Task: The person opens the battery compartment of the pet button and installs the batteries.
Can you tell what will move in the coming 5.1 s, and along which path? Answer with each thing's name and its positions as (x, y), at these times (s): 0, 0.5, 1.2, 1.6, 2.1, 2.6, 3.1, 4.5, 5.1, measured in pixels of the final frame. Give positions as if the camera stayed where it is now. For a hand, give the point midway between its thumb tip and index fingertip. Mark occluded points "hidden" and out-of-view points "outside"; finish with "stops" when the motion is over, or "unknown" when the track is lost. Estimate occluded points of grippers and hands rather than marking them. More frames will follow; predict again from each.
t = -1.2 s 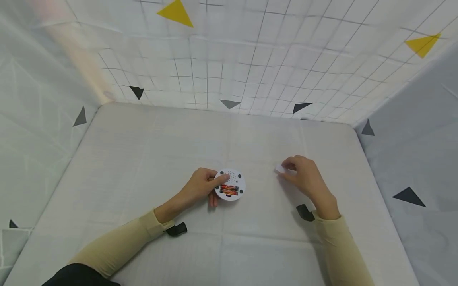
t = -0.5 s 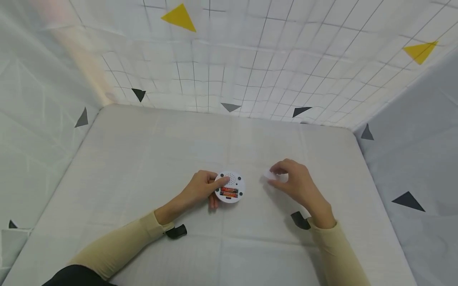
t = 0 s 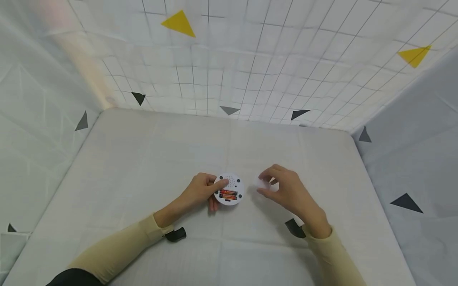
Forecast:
small white battery cover: (263, 184) (254, 190) (243, 196) (238, 198) (232, 199) (231, 199) stops
right hand: (264, 186) (255, 193) (246, 199) (242, 201) (236, 203) (234, 203) (233, 202) (234, 190) (237, 185)

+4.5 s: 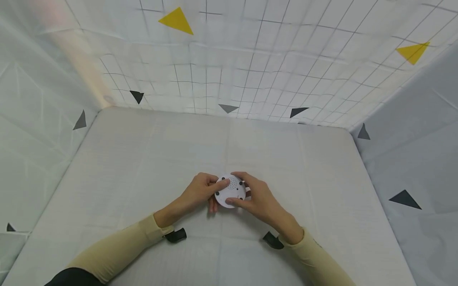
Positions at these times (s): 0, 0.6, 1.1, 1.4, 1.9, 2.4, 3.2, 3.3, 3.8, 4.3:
pink and white pet button: (230, 191) (229, 189) (227, 186) (227, 186) (228, 185) (229, 183) (230, 180) (230, 180) (227, 182) (226, 181)
left hand: (232, 190) (231, 188) (228, 185) (231, 183) (233, 179) (234, 180) (233, 182) (232, 182) stops
right hand: (234, 188) (236, 183) (239, 181) (241, 180) (240, 183) (239, 181) (240, 181) (239, 182) (236, 184) (234, 183)

